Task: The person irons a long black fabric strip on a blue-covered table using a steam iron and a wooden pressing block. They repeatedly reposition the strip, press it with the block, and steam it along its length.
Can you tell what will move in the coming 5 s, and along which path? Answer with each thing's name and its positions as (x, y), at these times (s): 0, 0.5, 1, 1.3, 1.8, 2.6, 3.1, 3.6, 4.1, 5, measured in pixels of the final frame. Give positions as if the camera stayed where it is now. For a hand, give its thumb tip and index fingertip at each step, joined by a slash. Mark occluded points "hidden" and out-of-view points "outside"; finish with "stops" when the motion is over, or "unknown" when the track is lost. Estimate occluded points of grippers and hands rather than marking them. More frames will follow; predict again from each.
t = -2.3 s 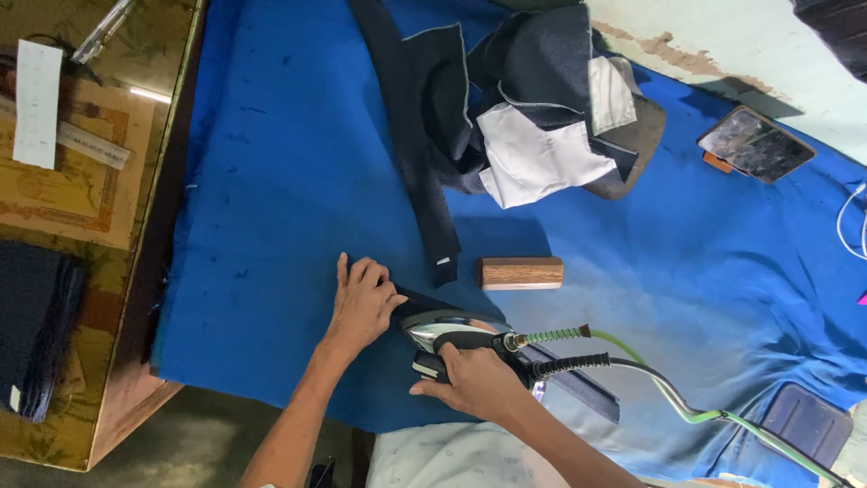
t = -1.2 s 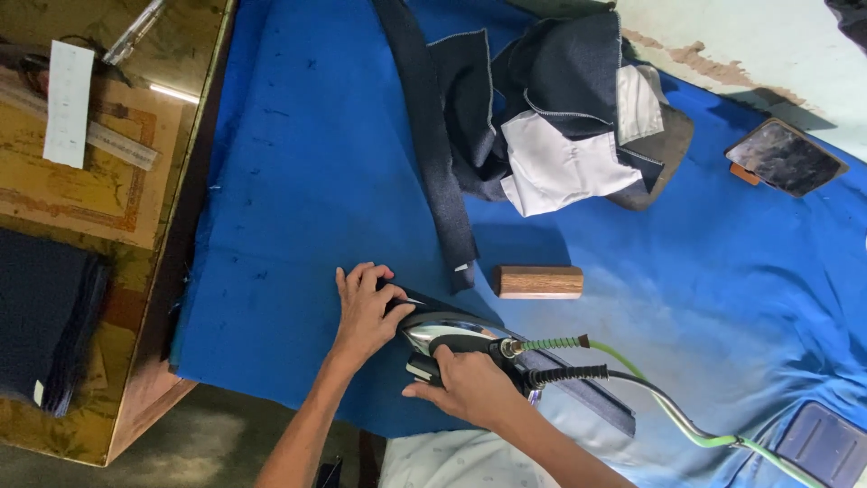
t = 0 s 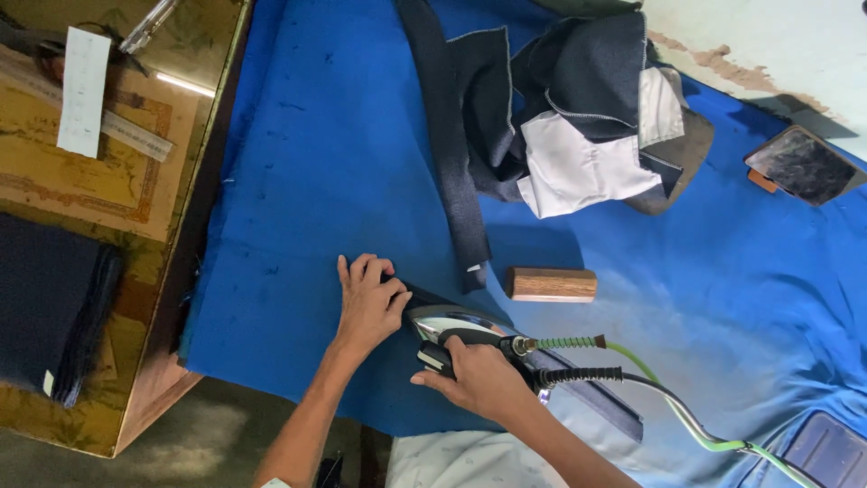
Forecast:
steam iron: (474, 340) (472, 338) (469, 345) (471, 335) (476, 343) (475, 339) (459, 320) (441, 296) (437, 300) (508, 337)
wooden pressing block: (553, 285) (553, 285) (553, 285) (553, 285) (553, 285) (553, 285) (553, 285) (553, 285) (553, 273) (388, 313)
long black fabric strip: (522, 342) (518, 337) (505, 322) (515, 329) (524, 337) (521, 337) (529, 343) (538, 348) stops
left hand: (406, 295)/(401, 298) (404, 288)/(399, 295) (406, 284)/(393, 278) (408, 288)/(408, 288) (410, 294)/(405, 300) (412, 289)/(396, 280) (390, 262)/(384, 273) (501, 419)/(498, 409) (582, 294)/(587, 260) (417, 334)/(438, 310)
right hand: (417, 381)/(453, 364) (417, 380)/(451, 360) (420, 401)/(458, 383) (419, 381)/(453, 360) (424, 391)/(458, 365) (423, 381)/(459, 365) (405, 344)/(443, 338) (385, 329)/(422, 309) (388, 331)/(424, 302) (450, 348)/(485, 346)

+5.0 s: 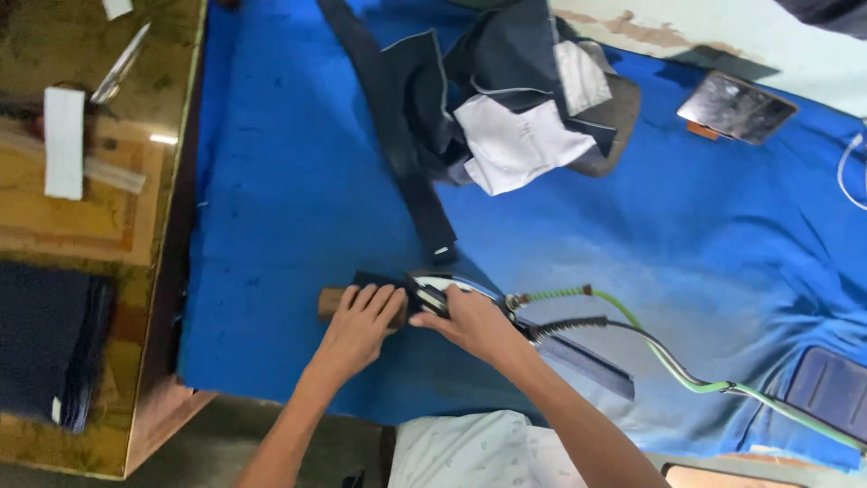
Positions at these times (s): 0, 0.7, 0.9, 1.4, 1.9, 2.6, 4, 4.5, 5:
steam iron: (469, 306) (518, 351) (515, 342) (564, 351) (641, 431) (681, 434) (654, 391) (628, 358) (665, 371)
wooden pressing block: (360, 305) (399, 296) (394, 297) (433, 302) (462, 309) (462, 309) (474, 310) (465, 308) (545, 348)
long black fabric strip: (531, 332) (531, 332) (531, 332) (531, 332) (558, 328) (572, 336) (626, 338) stops
left hand: (388, 320)/(402, 293) (433, 310)/(440, 278) (430, 311)/(435, 277) (471, 324)/(482, 292) (577, 362)/(577, 357) (609, 363)/(614, 363) (568, 323)/(558, 309) (511, 329)/(529, 298) (584, 372)/(605, 347)
right hand: (414, 323)/(450, 319) (478, 383)/(504, 371) (464, 366)/(501, 365) (525, 364)/(553, 362) (591, 447)/(626, 451) (638, 455)/(662, 453) (620, 428)/(638, 413) (591, 370)/(611, 371) (639, 359)/(653, 373)

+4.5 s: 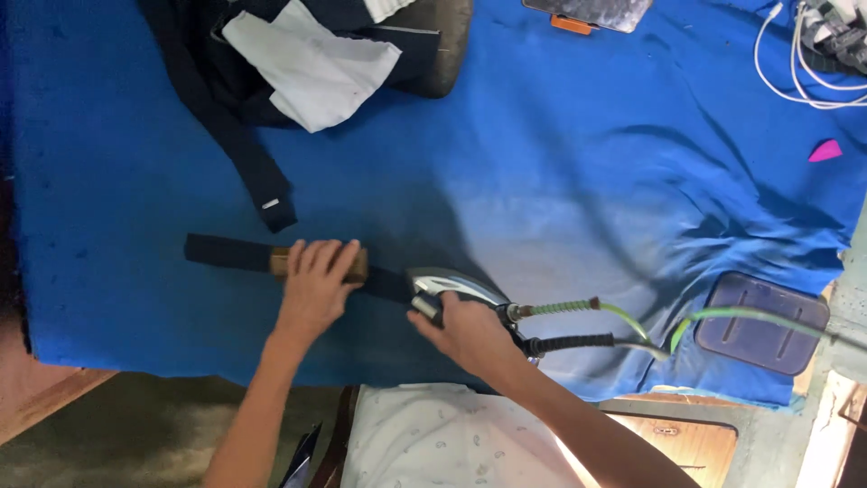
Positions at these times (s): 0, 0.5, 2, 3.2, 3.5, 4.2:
steam iron: (463, 304) (512, 313) (550, 374) (517, 335) (536, 336) (717, 347)
wooden pressing block: (318, 263) (407, 299) (411, 284) (418, 284) (439, 311) (522, 330)
left hand: (355, 282)/(359, 246) (439, 321)/(451, 293) (486, 317)/(499, 317) (452, 311)/(442, 267) (461, 339)/(478, 308) (514, 356)/(553, 342)
right hand: (414, 319)/(449, 319) (477, 304)/(508, 317) (484, 403)/(521, 397) (466, 345)/(501, 338) (503, 331)/(533, 328) (786, 305)/(748, 343)

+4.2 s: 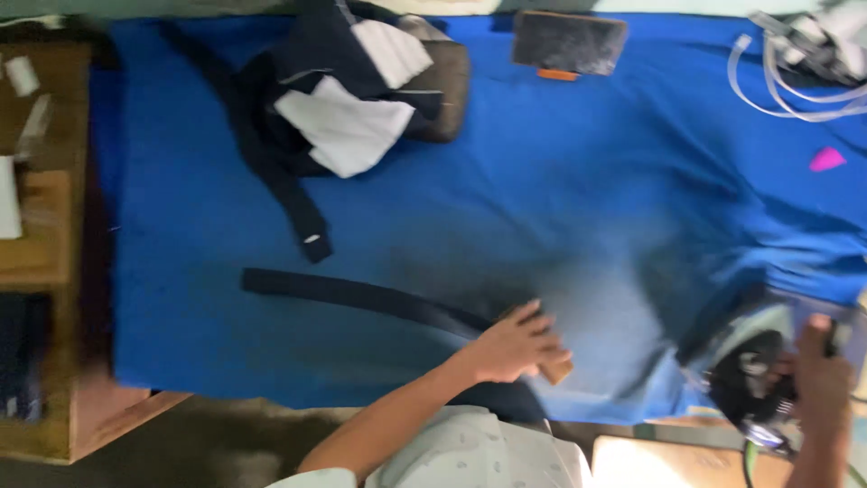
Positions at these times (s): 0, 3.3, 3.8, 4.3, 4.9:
steam iron: (759, 369) (738, 330) stops
wooden pressing block: (539, 347) (480, 176) stops
long black fabric strip: (253, 146) (253, 146) (368, 336) (332, 313) (447, 320)
left hand: (532, 372)/(567, 354) (274, 223)/(277, 238) (304, 345)/(311, 341) (399, 284)/(405, 263) (498, 254)/(503, 239)

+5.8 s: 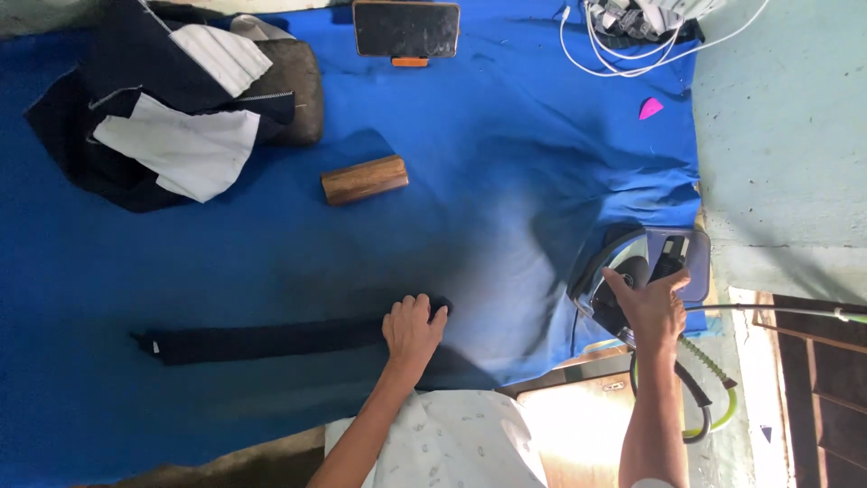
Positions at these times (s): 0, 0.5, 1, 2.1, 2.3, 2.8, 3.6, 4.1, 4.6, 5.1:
steam iron: (630, 282) (635, 286) (560, 310) (418, 292) (425, 302) (412, 315) (392, 340) (375, 336) (361, 343) (323, 345)
long black fabric strip: (291, 340) (291, 338) (286, 337) (277, 350) (289, 351) (281, 348) (278, 343) (273, 341) (258, 340) (250, 342)
left hand: (443, 309)/(427, 320) (438, 312)/(425, 325) (438, 314)/(427, 328) (382, 356)/(395, 341) (263, 349)/(248, 343) (156, 335)/(144, 356) (152, 323)/(154, 338) (153, 314)/(153, 328) stops
right hand: (609, 270)/(679, 276) (628, 258)/(673, 280) (563, 283)/(563, 285) (360, 316)/(394, 296) (384, 334)/(399, 309) (352, 354)/(381, 329) (322, 395)/(362, 361) (303, 388)/(345, 356) (283, 394)/(329, 360) (236, 391)/(289, 361)

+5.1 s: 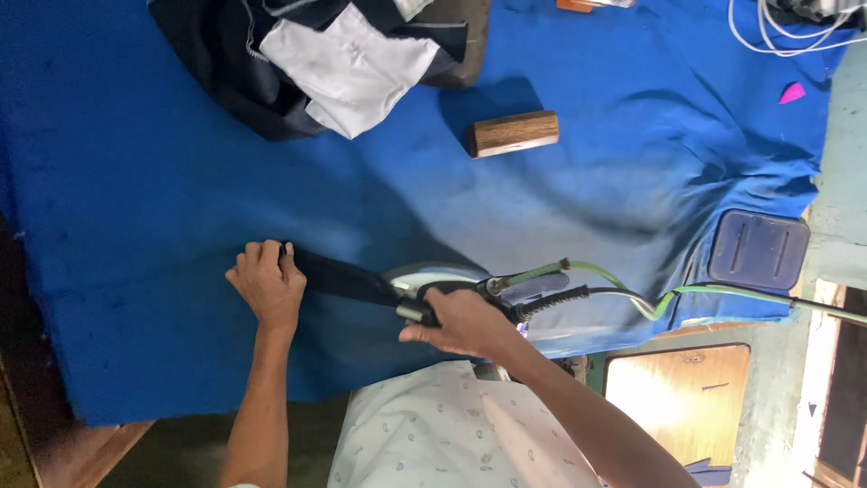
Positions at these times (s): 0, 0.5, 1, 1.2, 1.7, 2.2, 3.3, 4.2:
steam iron: (444, 298) (427, 297) (427, 304) (431, 289) (381, 290) (406, 326) (516, 308) (623, 328)
long black fabric strip: (379, 289) (360, 281) (368, 287) (375, 288) (418, 289) (402, 283) (407, 288) (416, 293)
left hand: (284, 245)/(284, 261) (286, 245)/(284, 261) (291, 245)/(282, 262) (284, 248)/(283, 263) (277, 252)/(273, 270) (280, 245)/(275, 266) (290, 240)/(279, 251) (536, 297)/(535, 274)
right hand: (402, 339)/(434, 313) (379, 331)/(412, 312) (377, 334)/(411, 314) (381, 322)/(422, 301) (330, 336)/(375, 308) (355, 377)/(389, 344) (482, 344)/(500, 324) (595, 327)/(608, 325)

